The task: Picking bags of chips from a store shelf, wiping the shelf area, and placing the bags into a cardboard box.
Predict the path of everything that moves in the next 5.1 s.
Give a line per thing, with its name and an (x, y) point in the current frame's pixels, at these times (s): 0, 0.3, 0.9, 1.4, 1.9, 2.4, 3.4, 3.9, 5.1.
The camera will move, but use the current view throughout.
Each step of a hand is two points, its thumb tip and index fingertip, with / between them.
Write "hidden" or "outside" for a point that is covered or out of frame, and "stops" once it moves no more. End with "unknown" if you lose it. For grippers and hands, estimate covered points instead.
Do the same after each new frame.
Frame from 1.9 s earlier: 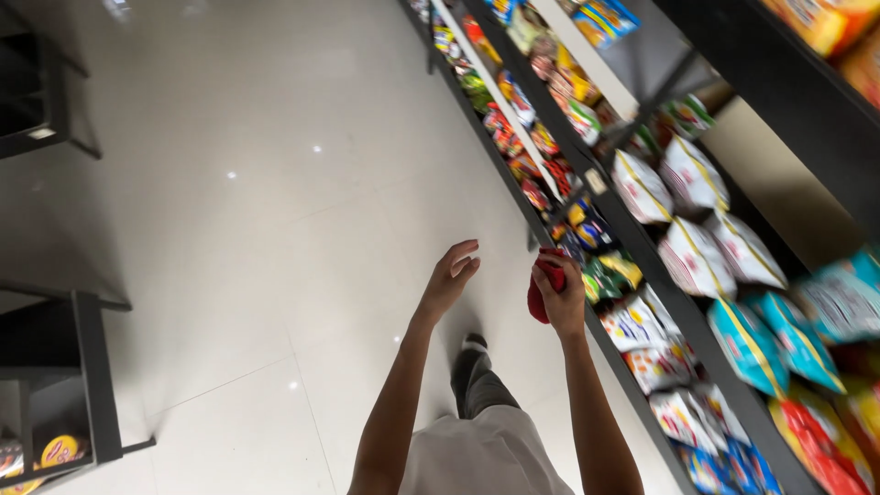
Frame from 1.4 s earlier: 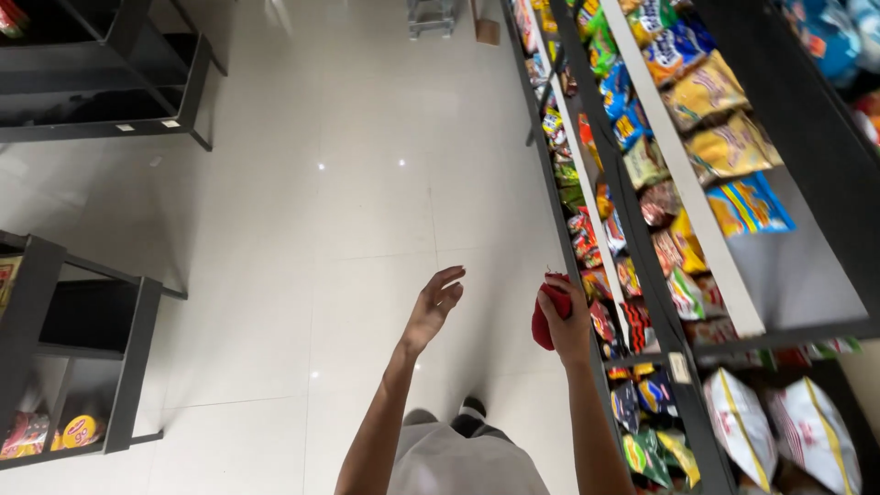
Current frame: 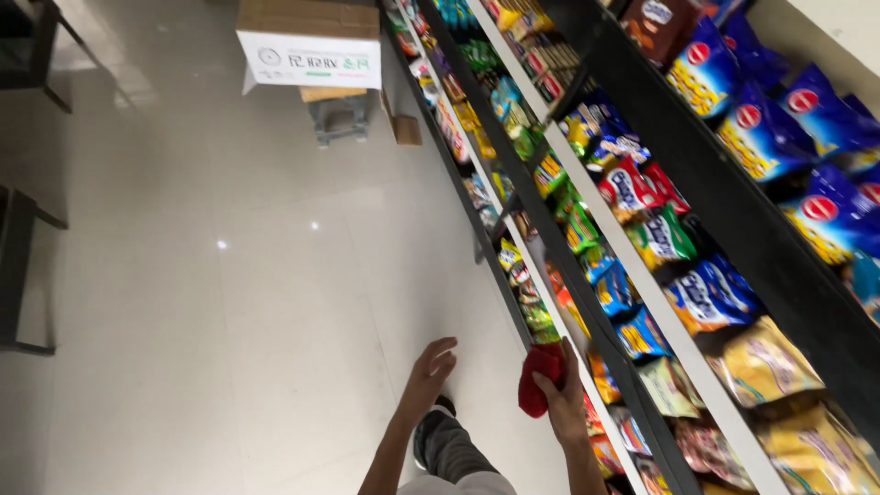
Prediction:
red cloth: (539, 380) (510, 292) (525, 390) (576, 441) (592, 483) outside (769, 23) outside outside
left hand: (452, 359)/(454, 340) (439, 292)/(442, 279) (472, 307)/(484, 306) (522, 332)/(539, 324) (551, 353)/(572, 341) (556, 390)/(577, 381) outside outside outside
right hand: (535, 375)/(562, 338) (510, 282)/(526, 265) (539, 385)/(565, 383) (601, 448)/(628, 442) (617, 491)/(649, 484) outside (756, 14)/outside outside outside

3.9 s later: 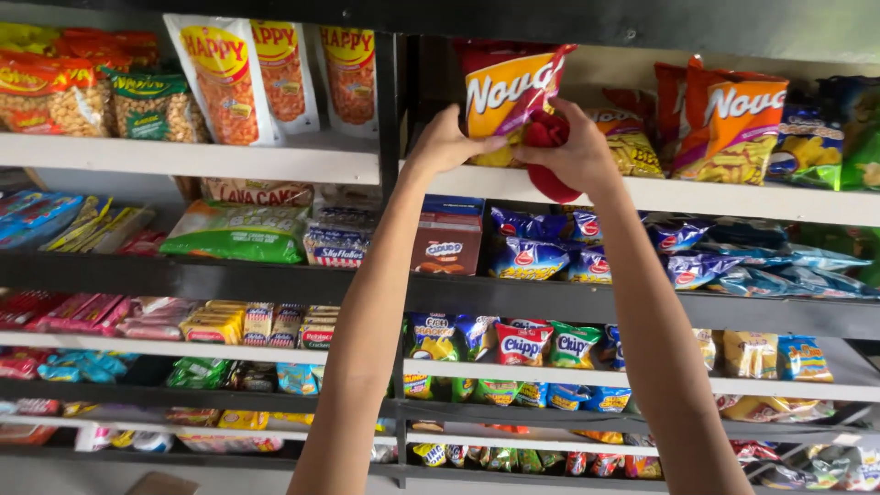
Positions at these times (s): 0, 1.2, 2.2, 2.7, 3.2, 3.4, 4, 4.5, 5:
red cloth: (549, 154) (453, 256) outside outside outside outside outside outside (343, 479)
maroon and yellow Nova chip bag: (506, 99) (380, 212) outside outside outside outside outside outside outside
left hand: (502, 144)/(471, 121) (382, 271)/(327, 195) outside outside outside outside outside outside (327, 457)/(337, 386)
right hand: (514, 154)/(550, 101) (413, 275)/(411, 185) outside outside outside outside outside outside (330, 466)/(366, 409)

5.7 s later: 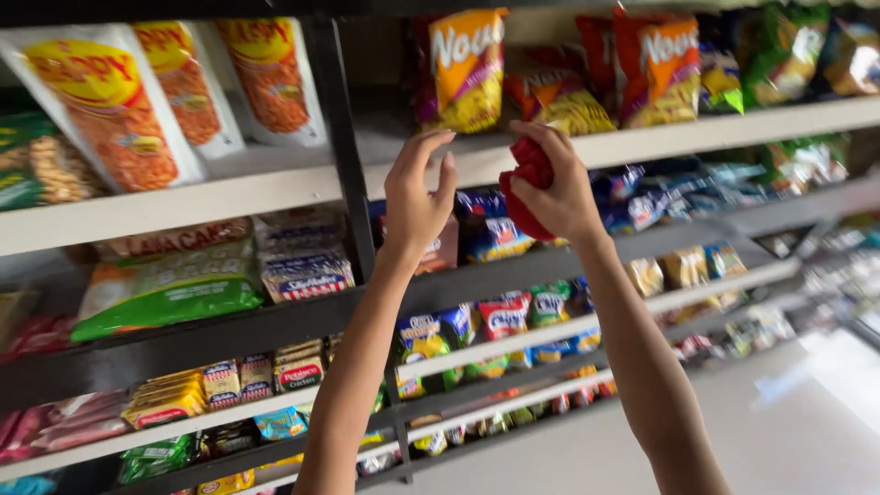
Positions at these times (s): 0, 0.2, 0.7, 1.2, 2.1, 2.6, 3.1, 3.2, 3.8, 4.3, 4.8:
red cloth: (528, 188) (525, 124) (521, 134) (520, 188) outside outside outside outside outside outside outside
maroon and yellow Nova chip bag: (461, 71) (461, 71) (459, 78) (416, 134) outside outside outside outside outside outside outside
left hand: (450, 156)/(450, 135) (441, 104)/(434, 79) (453, 108)/(417, 109) (391, 150)/(385, 147) outside outside outside outside outside outside outside
right hand: (517, 183)/(514, 126) (511, 110)/(508, 75) (504, 113)/(492, 102) (507, 165)/(489, 141) outside outside outside outside outside outside outside

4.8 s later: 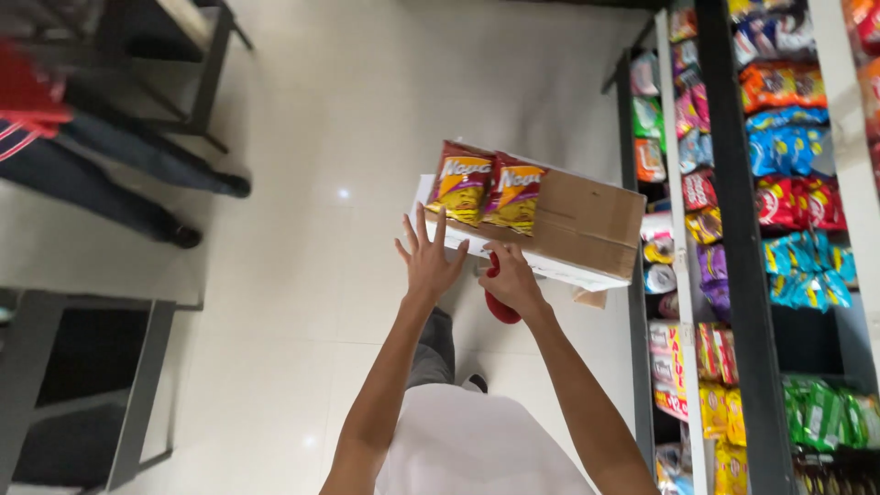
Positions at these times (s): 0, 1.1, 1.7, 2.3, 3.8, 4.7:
red cloth: (499, 292) (231, 327) (139, 329) (164, 316) (266, 308) (438, 396)
left hand: (468, 245)/(443, 208) (200, 321)/(154, 301) (119, 342)/(65, 362) (132, 340)/(87, 376) (235, 306)/(197, 275) (387, 392)/(341, 340)
right hand: (481, 280)/(487, 246) (209, 323)/(190, 299) (124, 341)/(90, 336) (147, 334)/(120, 339) (243, 299)/(229, 269) (410, 388)/(398, 348)

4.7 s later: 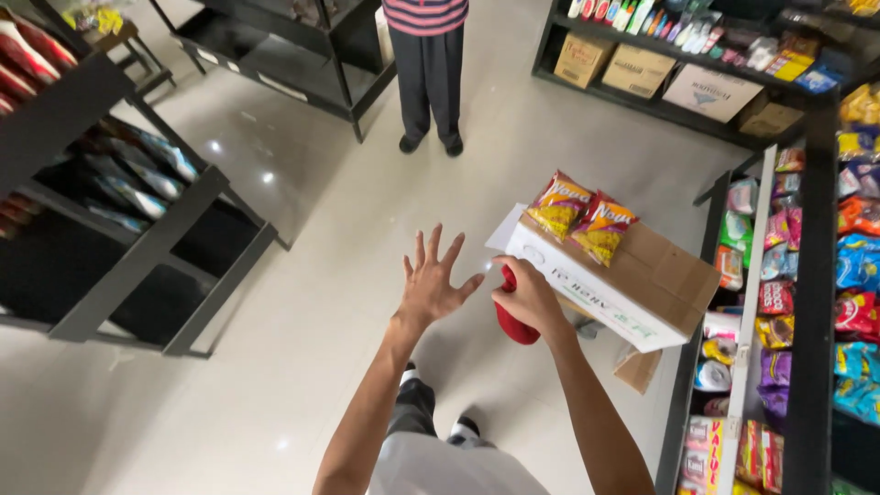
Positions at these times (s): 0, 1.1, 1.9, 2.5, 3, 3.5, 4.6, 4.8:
red cloth: (514, 309) outside outside outside hidden hidden hidden outside
left hand: (483, 282)/(462, 234) outside outside outside unknown
right hand: (495, 293)/(497, 261) outside outside outside unknown

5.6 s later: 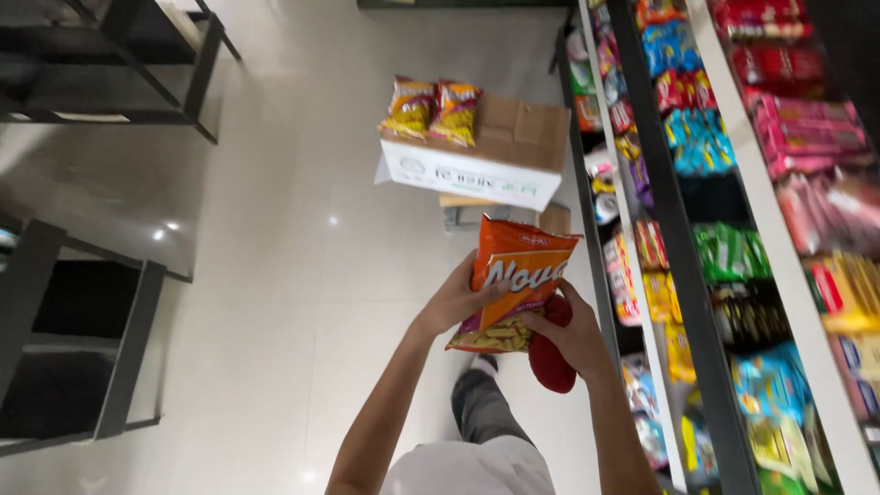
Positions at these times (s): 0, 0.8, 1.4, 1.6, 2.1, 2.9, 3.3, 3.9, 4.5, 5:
red cloth: (551, 346) (535, 135) (510, 162) (514, 155) (581, 236) outside outside outside outside outside
orange Nova chip bag: (512, 285) (516, 101) (495, 134) (501, 125) stops
left hand: (510, 285)/(503, 255) (467, 105)/(459, 89) (469, 116)/(465, 94) (474, 117)/(468, 95) (596, 216)/(605, 241) outside outside outside outside outside
right hand: (523, 318)/(542, 279) (521, 112)/(534, 107) (498, 146)/(526, 127) (502, 140)/(538, 125) (589, 231)/(626, 228) outside outside outside outside outside

